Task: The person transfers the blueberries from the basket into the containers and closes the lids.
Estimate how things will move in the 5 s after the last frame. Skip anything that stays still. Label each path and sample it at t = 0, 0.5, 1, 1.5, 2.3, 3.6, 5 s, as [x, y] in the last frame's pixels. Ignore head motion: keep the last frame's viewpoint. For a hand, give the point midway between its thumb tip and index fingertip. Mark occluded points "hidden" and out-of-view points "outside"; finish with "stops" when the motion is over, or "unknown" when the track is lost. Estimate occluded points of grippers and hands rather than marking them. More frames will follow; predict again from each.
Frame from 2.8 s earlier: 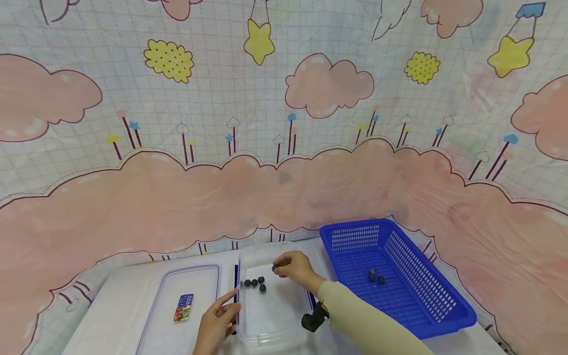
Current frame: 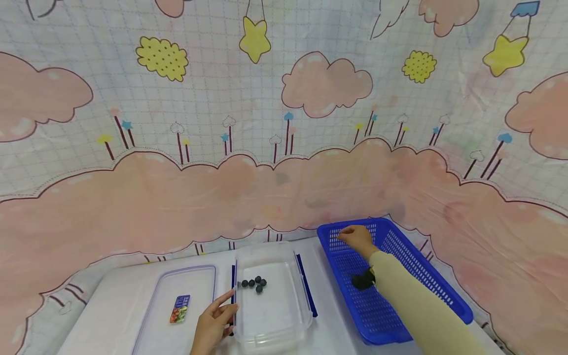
blueberry: [369, 270] [369, 270] [369, 270] [369, 270] [369, 269] [361, 263] [345, 264]
right hand: [333, 236] [361, 255] [365, 266] [364, 268] [364, 268] [355, 262] [338, 264]

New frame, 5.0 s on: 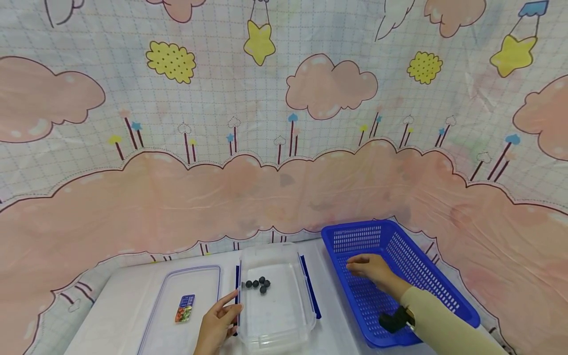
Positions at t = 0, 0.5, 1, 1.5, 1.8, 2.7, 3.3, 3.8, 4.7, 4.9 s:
blueberry: [349, 265] [345, 265] [342, 264] [337, 264] [333, 262] [313, 262] [306, 265] [296, 266] [284, 265] [281, 263]
right hand: [342, 265] [338, 267] [334, 266] [330, 265] [326, 264] [306, 264] [299, 266] [289, 268] [276, 265] [274, 263]

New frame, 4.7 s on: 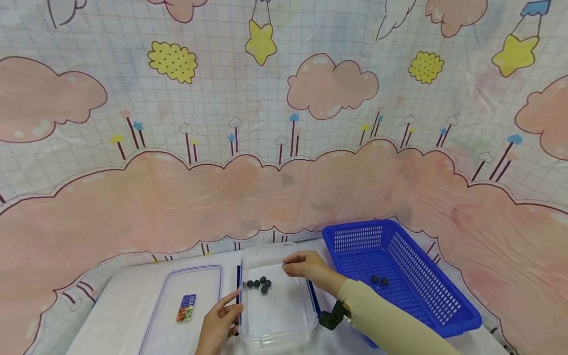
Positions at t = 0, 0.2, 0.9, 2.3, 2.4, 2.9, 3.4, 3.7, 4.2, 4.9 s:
blueberry: [285, 264] [282, 263] [273, 263] [269, 275] [269, 275] [270, 270] [271, 265] stops
right hand: [277, 265] [275, 263] [265, 265] [263, 273] [263, 273] [263, 260] [307, 235] [342, 241] [377, 263] [378, 276]

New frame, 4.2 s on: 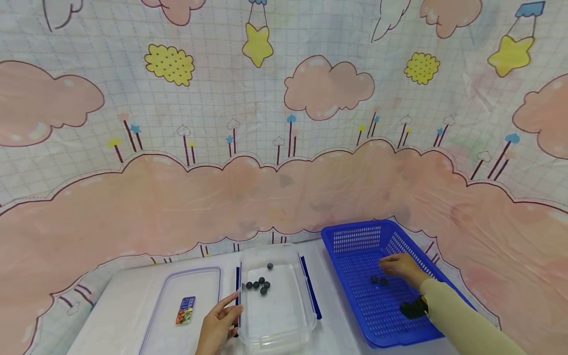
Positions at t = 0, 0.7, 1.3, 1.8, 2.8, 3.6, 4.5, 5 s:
blueberry: [383, 281] [383, 281] [382, 280] [381, 278] [370, 274] [356, 270] [349, 265] [341, 264]
right hand: [376, 263] [377, 277] [376, 280] [375, 279] [363, 274] [349, 271] [343, 267] [334, 265]

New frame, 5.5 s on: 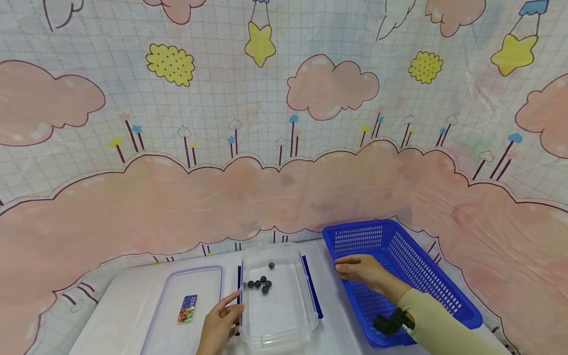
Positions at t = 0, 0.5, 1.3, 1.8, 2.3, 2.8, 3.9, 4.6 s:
blueberry: [336, 264] [329, 265] [310, 267] [300, 269] [294, 270] [278, 273] [273, 274] [275, 277]
right hand: [329, 266] [322, 265] [304, 268] [294, 270] [286, 271] [271, 275] [266, 276] [269, 279]

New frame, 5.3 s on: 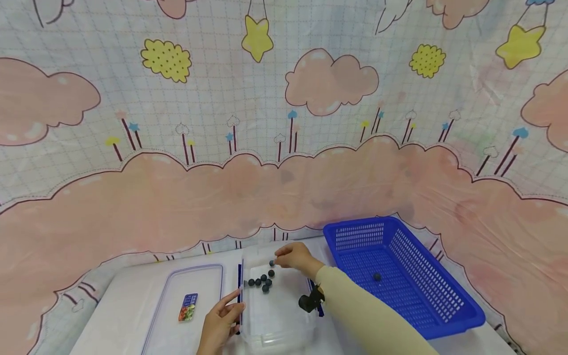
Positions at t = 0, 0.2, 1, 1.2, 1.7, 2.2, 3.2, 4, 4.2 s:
blueberry: [377, 276] [377, 276] [377, 276] [377, 276] [375, 274] [375, 274] [365, 262] [357, 255] [353, 253]
right hand: [271, 258] [289, 245] [367, 252] [370, 259] [369, 271] [369, 274] [359, 261] [349, 255] [345, 253]

